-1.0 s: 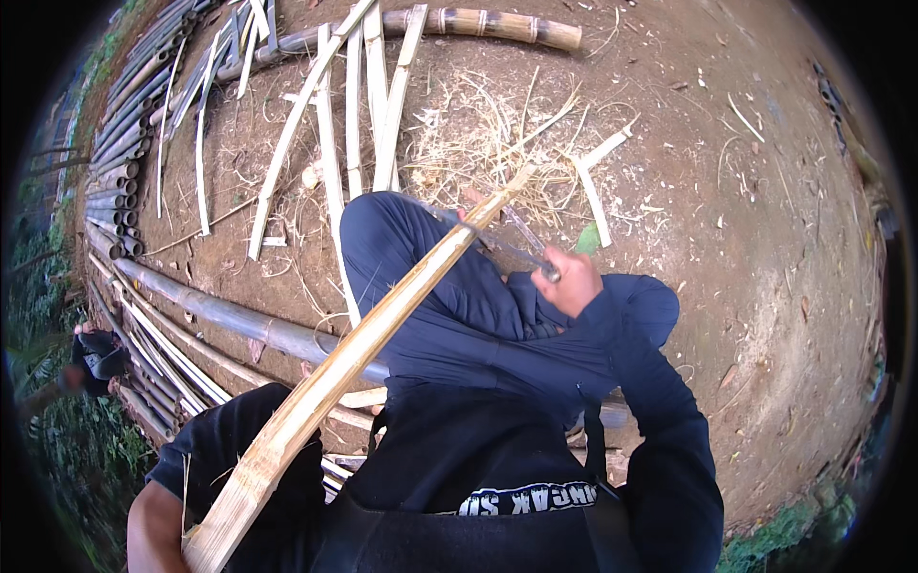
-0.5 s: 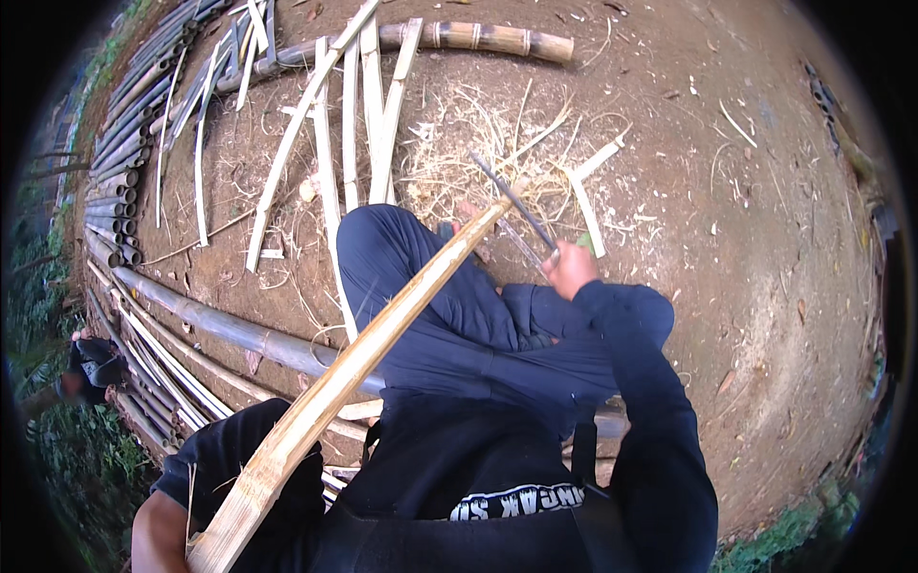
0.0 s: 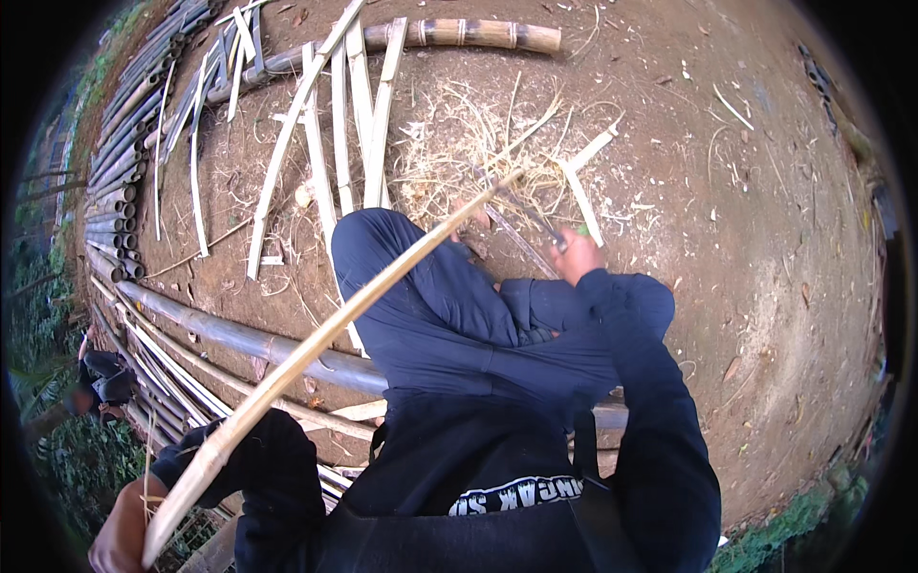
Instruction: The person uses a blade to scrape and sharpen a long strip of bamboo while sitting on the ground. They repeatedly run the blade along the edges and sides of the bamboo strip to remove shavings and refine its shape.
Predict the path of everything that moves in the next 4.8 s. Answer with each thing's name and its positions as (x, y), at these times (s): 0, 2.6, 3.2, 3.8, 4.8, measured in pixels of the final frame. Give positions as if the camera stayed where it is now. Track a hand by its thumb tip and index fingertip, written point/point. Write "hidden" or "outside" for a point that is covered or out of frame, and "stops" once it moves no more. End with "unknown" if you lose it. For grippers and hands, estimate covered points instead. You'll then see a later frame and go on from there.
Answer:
long bamboo strip with dark outer skin: (344, 317) (262, 60) (269, 328) (350, 309) (361, 443)
machete with wooden handle: (531, 215) hidden (553, 205) (551, 214) (349, 398)
right hand: (560, 250)/(567, 242) (516, 188)/(534, 156) (576, 259)/(588, 241) (548, 234)/(566, 227) (460, 443)/(492, 436)

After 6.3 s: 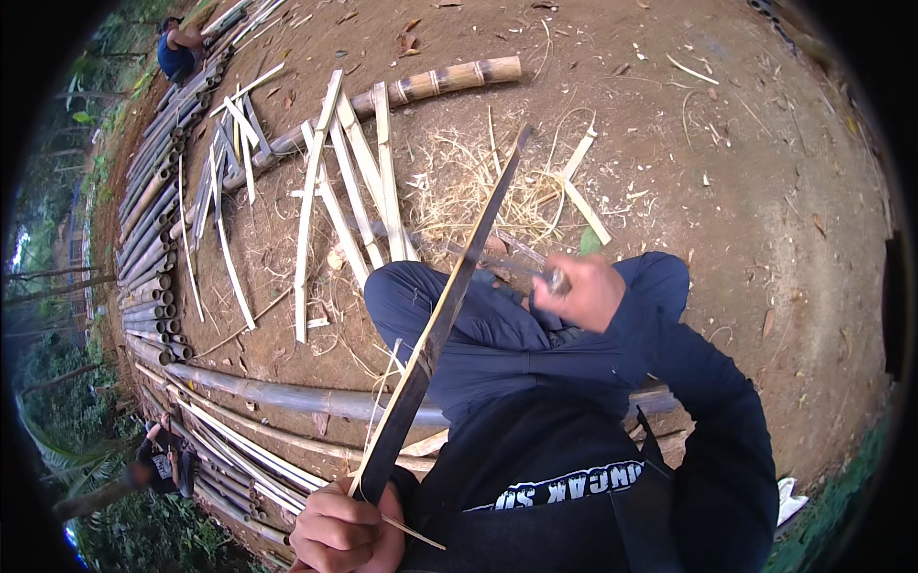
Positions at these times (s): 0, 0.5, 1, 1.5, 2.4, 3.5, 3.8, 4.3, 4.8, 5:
long bamboo strip with dark outer skin: (442, 318) (438, 296) (440, 287) (425, 270) (355, 352) (363, 301) (369, 320) (359, 343) (356, 377) (365, 392)
machete with wooden handle: (488, 259) (490, 214) (491, 228) (496, 187) (540, 251) (535, 222) (539, 218) (542, 238) (495, 280) (496, 292)
left hand: outside outside outside/(323, 570) (228, 572)/(280, 549) outside/(206, 550) (161, 544)/(171, 516) (186, 569)/(192, 540) outside/(206, 553) outside outside
right hand: (539, 292)/(554, 284) (545, 248)/(557, 238) (558, 246)/(569, 239) (548, 207)/(558, 204) (556, 281)/(562, 283) (549, 232)/(552, 249) (553, 232)/(553, 248) (551, 251)/(554, 271) (528, 293)/(534, 315) (524, 309)/(531, 331)

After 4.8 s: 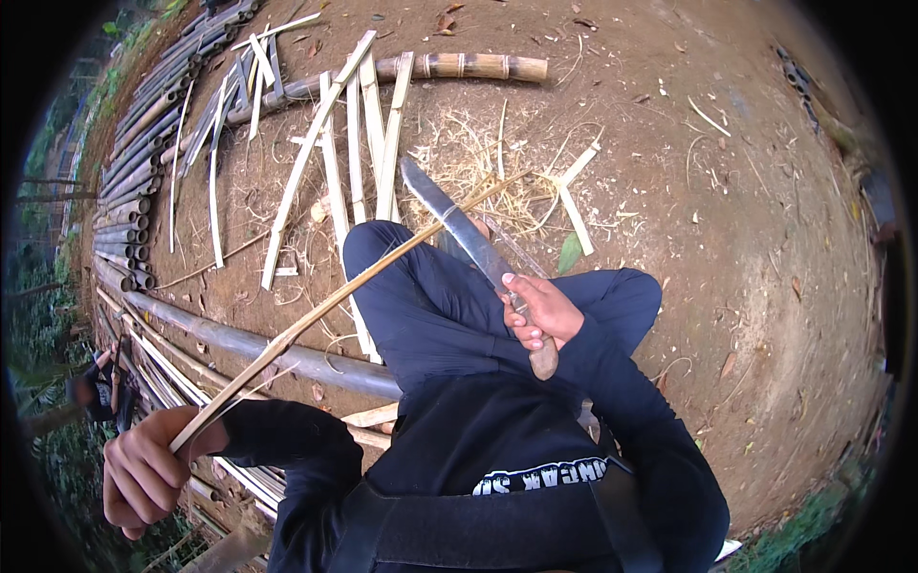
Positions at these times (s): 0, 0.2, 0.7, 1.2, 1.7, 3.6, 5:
long bamboo strip with dark outer skin: (330, 302) (336, 319) (341, 338) (340, 304) (358, 295) (319, 305) (188, 445)
machete with wooden handle: (480, 252) (479, 264) (541, 247) (468, 242) (517, 204) (523, 199) (529, 194)
left hand: (135, 538)/(152, 507) (157, 558)/(171, 525) (185, 570)/(191, 532) (124, 563)/(157, 541) (132, 561)/(165, 545) (124, 498)/(153, 493) (131, 472)/(167, 469)
right hand: (510, 272)/(511, 295) (505, 284)/(506, 308) (546, 260)/(542, 269) (523, 281)/(532, 280) (539, 248)/(546, 248) (548, 236)/(553, 235) (568, 222)/(577, 219)

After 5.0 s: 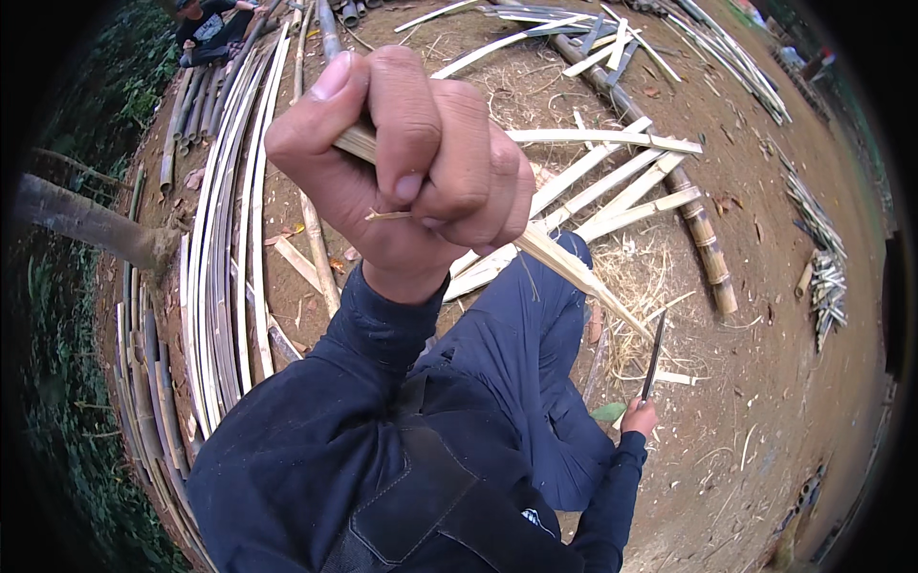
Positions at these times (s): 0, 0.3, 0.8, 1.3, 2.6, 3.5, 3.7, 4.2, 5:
long bamboo strip with dark outer skin: (552, 255) (559, 238) (594, 272) (591, 251) (819, 472) (862, 379) (863, 342) (731, 413) (736, 401)
machete with wooden handle: (654, 361) (654, 364) (641, 368) (638, 391) (633, 402) stops
left hand: (307, 70)/(378, 175) (309, 60)/(378, 152) (334, 76)/(328, 140) outside/(356, 55) unknown
right hand: (637, 397)/(641, 402) (638, 397)/(640, 402) (621, 400)/(626, 399) (619, 413)/(623, 419) unknown

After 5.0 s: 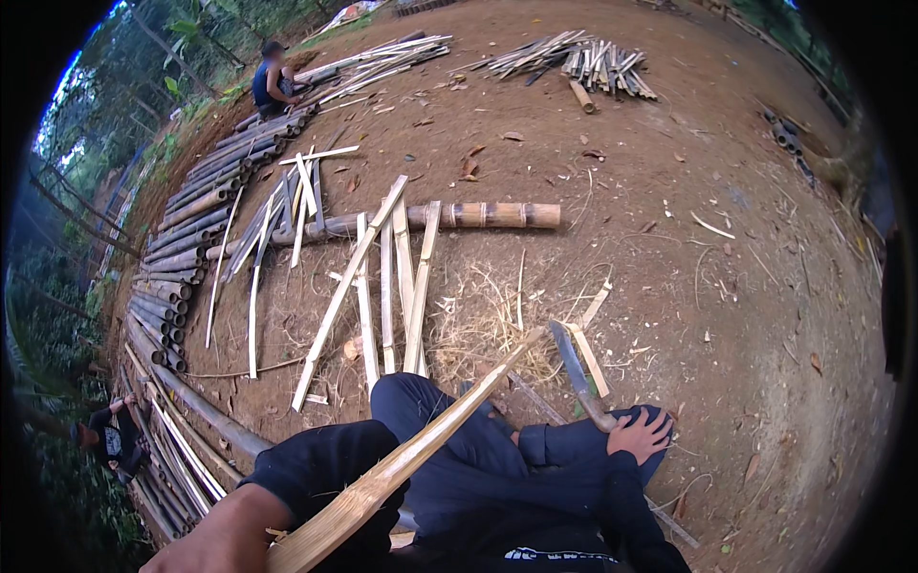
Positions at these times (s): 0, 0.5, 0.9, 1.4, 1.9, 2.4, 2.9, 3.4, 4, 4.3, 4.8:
long bamboo strip with dark outer skin: (409, 457) (402, 467) (377, 473) (273, 456) (237, 364) (511, 338) (396, 406) (303, 407) (307, 366) (321, 384) (324, 406)
machete with wooden handle: (578, 377) (578, 377) (578, 377) (578, 377) (578, 377) (578, 377) (578, 377) (576, 368) (541, 353) (412, 400) (483, 376)
right hand: (633, 420)/(648, 411) (632, 420)/(647, 412) (631, 420)/(649, 412) (570, 404)/(594, 378) (462, 436)/(479, 423) (540, 264)/(532, 286) (438, 336)/(422, 357) (585, 408)/(601, 392) (545, 397)/(558, 393) (469, 456)/(481, 433) (522, 414)/(535, 407)

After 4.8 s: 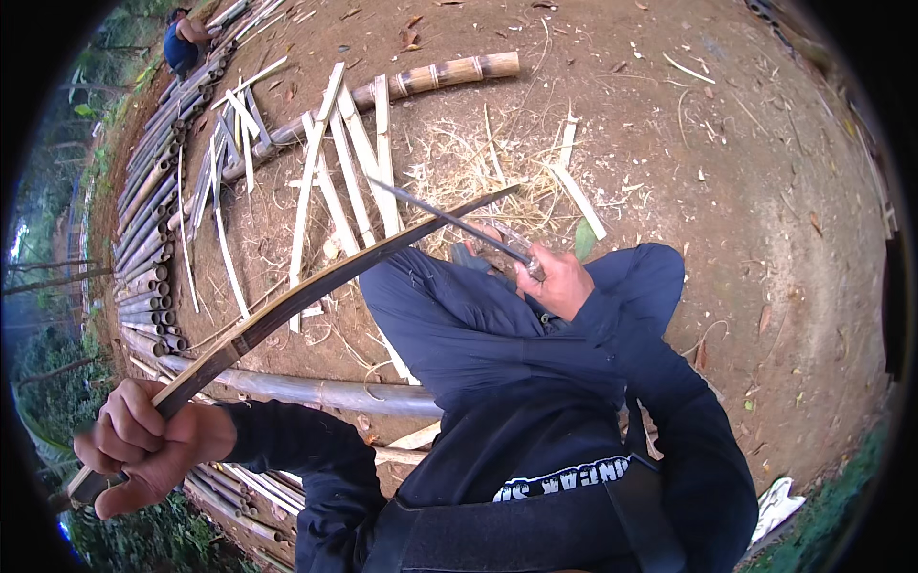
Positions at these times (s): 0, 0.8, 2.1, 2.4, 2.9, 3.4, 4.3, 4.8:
long bamboo strip with dark outer skin: (294, 301) (311, 328) (311, 327) (308, 328) (311, 327) (308, 352) (292, 281) (346, 276)
machete with wooden handle: (470, 229) (482, 236) (514, 216) (501, 213) (542, 209) (537, 201) stops
left hand: (109, 515)/(121, 472) (146, 527)/(165, 493) (141, 477)/(175, 477) (146, 460)/(179, 468) (145, 475)/(175, 465) (116, 534)/(130, 505) (123, 380)/(122, 345) (144, 344)/(152, 333)
right hand: (523, 263)/(536, 254) (536, 262)/(546, 254) (549, 242)/(560, 237) (544, 238)/(555, 232) (566, 238)/(577, 234) (536, 232)/(555, 190) (565, 257)/(587, 234) (597, 258)/(624, 237)

